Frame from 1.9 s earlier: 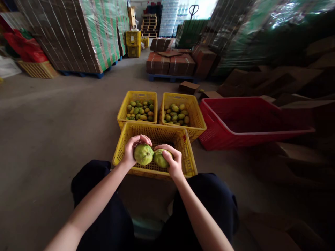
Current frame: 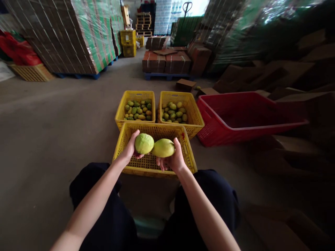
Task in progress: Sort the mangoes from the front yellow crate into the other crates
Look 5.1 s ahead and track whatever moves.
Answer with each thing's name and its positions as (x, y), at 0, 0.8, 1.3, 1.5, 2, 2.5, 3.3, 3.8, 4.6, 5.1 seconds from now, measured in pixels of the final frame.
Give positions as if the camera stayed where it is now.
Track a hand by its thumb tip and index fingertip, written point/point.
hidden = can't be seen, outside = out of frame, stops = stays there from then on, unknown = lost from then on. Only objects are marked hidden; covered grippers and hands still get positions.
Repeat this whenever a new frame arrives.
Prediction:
bumpy green mango: (144, 144) (156, 147) (149, 144) (145, 152) (149, 154) (136, 142) (145, 151) (142, 147) (138, 146) (140, 144)
smooth yellow-green mango: (163, 148) (173, 139) (165, 147) (162, 152) (162, 149) (163, 148) (164, 147) (158, 147) (154, 147) (153, 145)
left hand: (139, 128)/(149, 145) (162, 155)/(158, 136) (154, 149)/(151, 131) (138, 134)/(149, 134) (142, 147)/(148, 149) (128, 130)/(138, 133) (140, 138)/(148, 139) (136, 139)/(139, 141) (134, 136)/(139, 135) (137, 135)/(139, 137)
right hand: (173, 137)/(153, 155) (182, 138)/(176, 127) (170, 139)/(165, 137) (168, 142)/(158, 143) (160, 144)/(160, 141) unknown

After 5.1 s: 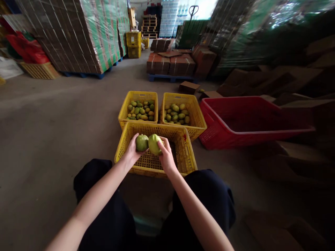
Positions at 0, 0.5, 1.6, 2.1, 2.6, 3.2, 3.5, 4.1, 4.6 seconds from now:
bumpy green mango: (142, 143) (142, 145) (146, 144) (142, 142) (139, 141) (142, 146) (143, 146) (144, 137) (148, 138)
smooth yellow-green mango: (155, 144) (164, 145) (160, 146) (158, 146) (154, 148) (157, 148) (160, 151) (161, 144) (162, 145)
left hand: (139, 134)/(142, 136) (138, 135)/(144, 134) (141, 138)/(146, 135) (137, 135)/(142, 130) (134, 136)/(138, 133) (140, 135)/(143, 134) (140, 132)/(144, 136) (137, 133)/(142, 131) (142, 132)/(149, 134)
right hand: (158, 141)/(156, 139) (169, 137)/(163, 139) (165, 138)/(162, 139) (161, 140)/(159, 139) (154, 143)/(155, 141) (160, 140)/(157, 142) (163, 141)/(157, 143) (163, 140)/(164, 138) (164, 137)/(162, 141)

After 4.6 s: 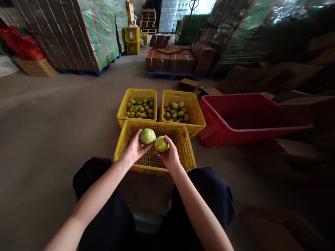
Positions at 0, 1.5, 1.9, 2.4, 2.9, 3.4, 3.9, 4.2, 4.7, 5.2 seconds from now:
bumpy green mango: (148, 137) (141, 137) (139, 136) (146, 135) (148, 140) (143, 133) (147, 137) (149, 141) (145, 140) (144, 139)
smooth yellow-green mango: (161, 144) (156, 138) (154, 140) (162, 138) (163, 140) (162, 137) (163, 137) (163, 137) (162, 139) (158, 142)
left hand: (141, 130)/(148, 132) (134, 125)/(144, 134) (135, 125)/(145, 133) (139, 125)/(146, 134) (142, 132)/(147, 134) (136, 125)/(148, 131) (142, 127)/(149, 136) (145, 132)/(150, 135) (140, 132)/(150, 138) (139, 130)/(147, 134)
right hand: (164, 136)/(162, 139) (157, 143)/(163, 140) (156, 137)/(151, 134) (160, 136)/(162, 134) (165, 134)/(166, 134) (166, 132)/(164, 133) (167, 133)/(164, 133) (166, 133)/(163, 133) (162, 136)/(168, 135) (157, 135)/(156, 136)

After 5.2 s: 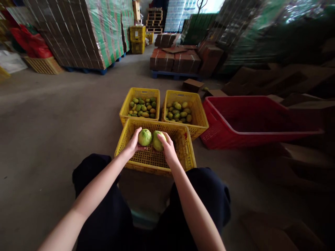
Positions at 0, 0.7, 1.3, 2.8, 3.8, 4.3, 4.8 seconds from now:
bumpy green mango: (145, 137) (153, 140) (151, 144) (162, 137) (156, 134) (156, 132) (158, 132)
smooth yellow-green mango: (159, 141) hidden hidden (144, 134) (142, 136) (140, 135) (138, 135)
left hand: (141, 128)/(148, 133) (149, 130)/(154, 133) (150, 136)/(154, 138) (142, 126)/(146, 129) (137, 127)/(143, 128) (134, 125)/(142, 128) (133, 124)/(142, 129)
right hand: (158, 134)/(157, 135) (163, 134)/(155, 131) (143, 148)/(149, 134) (156, 131)/(160, 131) unknown

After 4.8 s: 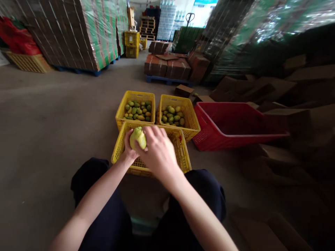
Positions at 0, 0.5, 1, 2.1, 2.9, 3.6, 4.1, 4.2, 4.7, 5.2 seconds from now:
bumpy green mango: (157, 136) (160, 136) (164, 140) hidden (154, 150) (156, 147) (160, 149) (160, 148) (162, 140) (171, 136)
smooth yellow-green mango: (138, 139) (142, 139) (144, 140) (142, 140) (141, 144) (142, 142) (143, 148) (144, 147) (144, 136) (142, 134)
left hand: (133, 128)/(142, 133) (140, 130)/(144, 131) (136, 129)/(143, 131) (139, 134)/(142, 134) (137, 134)/(145, 144) (142, 131)/(148, 143) (147, 144)/(148, 148) (145, 141)/(148, 146) (147, 137)/(144, 129) (149, 143)/(141, 126)
right hand: (141, 139)/(148, 129) (159, 135)/(162, 133) (172, 130)/(162, 132) unknown

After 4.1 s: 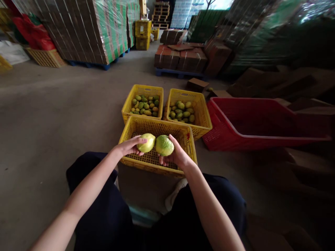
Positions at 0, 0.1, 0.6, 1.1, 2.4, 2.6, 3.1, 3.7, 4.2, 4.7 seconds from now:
bumpy green mango: (164, 145) (165, 144) (167, 136) (176, 132) (169, 133) (170, 137) (179, 141) (178, 142) (174, 146) (173, 145)
smooth yellow-green mango: (146, 143) (147, 142) (147, 131) (145, 128) (150, 128) (152, 132) (150, 134) (160, 142) (158, 142) (157, 140)
left hand: (149, 139)/(151, 143) (148, 136)/(152, 141) (151, 132)/(148, 123) (152, 138)/(144, 121) (155, 138)/(150, 120) (154, 132)/(152, 128) (147, 126)/(154, 131) (165, 153)/(164, 132) (163, 156)/(163, 133) (163, 150)/(162, 130)
right hand: (169, 134)/(160, 155) (169, 134)/(160, 154) (160, 142)/(170, 130) (166, 136)/(186, 126) (163, 142)/(174, 125) (178, 130)/(172, 128) (186, 134)/(181, 134) (182, 132)/(177, 132) (178, 133)/(170, 134) (176, 133)/(169, 134)

